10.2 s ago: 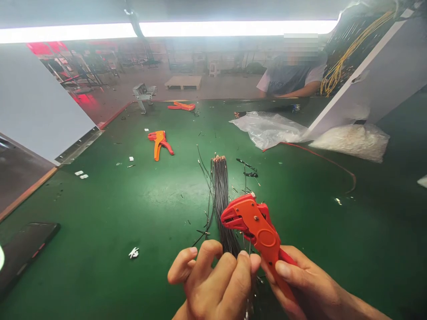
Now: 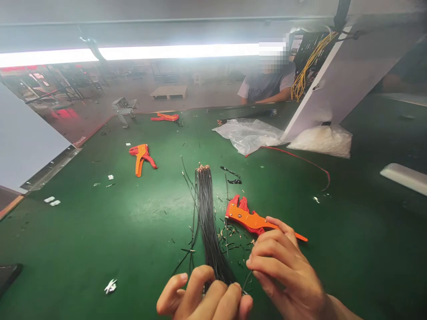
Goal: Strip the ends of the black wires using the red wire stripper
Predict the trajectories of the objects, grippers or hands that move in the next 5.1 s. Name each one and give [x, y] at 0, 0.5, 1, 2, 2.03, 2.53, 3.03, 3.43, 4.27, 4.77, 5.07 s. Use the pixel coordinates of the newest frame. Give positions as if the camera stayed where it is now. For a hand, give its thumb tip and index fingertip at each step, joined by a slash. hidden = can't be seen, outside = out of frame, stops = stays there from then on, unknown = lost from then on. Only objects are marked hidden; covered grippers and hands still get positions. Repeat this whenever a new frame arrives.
red and orange wire stripper: [252, 220] [252, 220] [257, 218] [244, 262] [244, 262] [243, 258] [242, 254] [242, 254] [269, 249] [265, 251] [263, 241]
single black wire: [246, 283] [216, 255] [212, 252] [227, 267] [226, 267] [227, 270] [227, 268] [227, 267] [235, 273] [233, 269] [236, 274]
right hand: [261, 267]/[251, 274] [250, 247]/[264, 211] [268, 240]/[271, 238] [264, 313]/[247, 300] [263, 311]/[247, 300] [254, 290]/[251, 303] [250, 272]/[259, 312] [255, 275]/[259, 300] [278, 292]/[245, 262] [275, 291]/[239, 260] [271, 279]/[241, 259]

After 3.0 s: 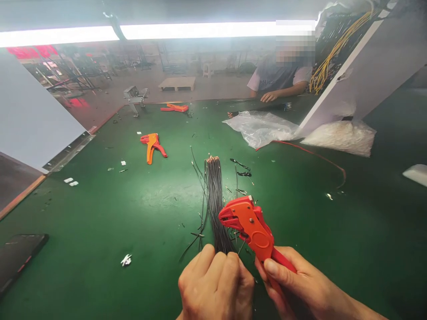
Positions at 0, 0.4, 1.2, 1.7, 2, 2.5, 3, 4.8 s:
red and orange wire stripper: [258, 237] [258, 237] [293, 231] [286, 233] [284, 224] [280, 230] [276, 232] [270, 258]
single black wire: [240, 251] [239, 250] [248, 255] [246, 252] [250, 256] [233, 252] [235, 253] [210, 227]
left hand: [231, 257]/[244, 277] [226, 253]/[237, 267] [235, 257]/[248, 262] [234, 253]/[244, 259] [237, 262]/[248, 262] [224, 251]/[235, 262] [225, 254]/[238, 257] [202, 224]/[199, 236]
right hand: [264, 255]/[270, 293] [269, 259]/[270, 283] [295, 274]/[259, 245] [291, 274]/[252, 244] [287, 262]/[254, 244] [287, 270]/[246, 248] [286, 274]/[247, 250] outside/[245, 289]

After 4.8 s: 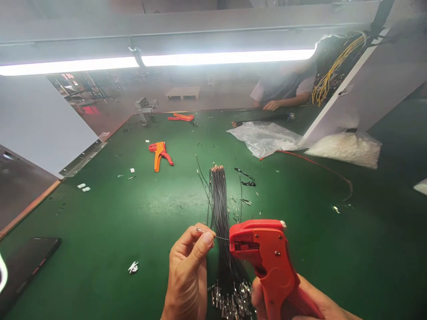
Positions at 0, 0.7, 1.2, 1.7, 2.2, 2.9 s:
red and orange wire stripper: [275, 269] [271, 272] [276, 270] [280, 281] [274, 276] [277, 278]
single black wire: [218, 237] [215, 243] [220, 249] [222, 248] [221, 250] [222, 252]
left hand: [210, 234]/[206, 245] [209, 234]/[204, 248] [219, 241]/[216, 261] [221, 240]/[214, 264] [222, 241]/[211, 262] [227, 242]/[218, 263]
right hand: outside/[251, 301] [312, 315]/[253, 303] outside outside/[258, 314] outside outside

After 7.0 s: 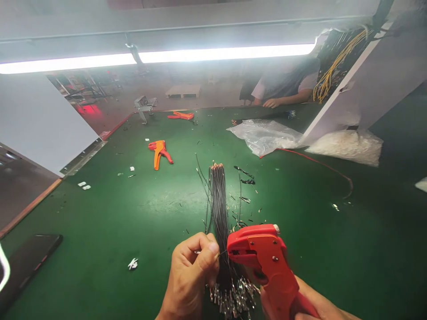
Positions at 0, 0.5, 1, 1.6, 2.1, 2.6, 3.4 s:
red and orange wire stripper: [275, 271] [283, 245] [291, 219] [273, 222] [276, 220] [262, 235] [277, 227]
single black wire: [220, 254] [217, 248] [249, 261] [257, 271] [262, 271] [253, 268] [238, 248]
left hand: [218, 241]/[206, 269] [212, 235]/[204, 265] [235, 262]/[243, 273] [245, 269]/[249, 276] [248, 271]/[251, 277] [247, 268]/[250, 275] [221, 257]/[232, 251]

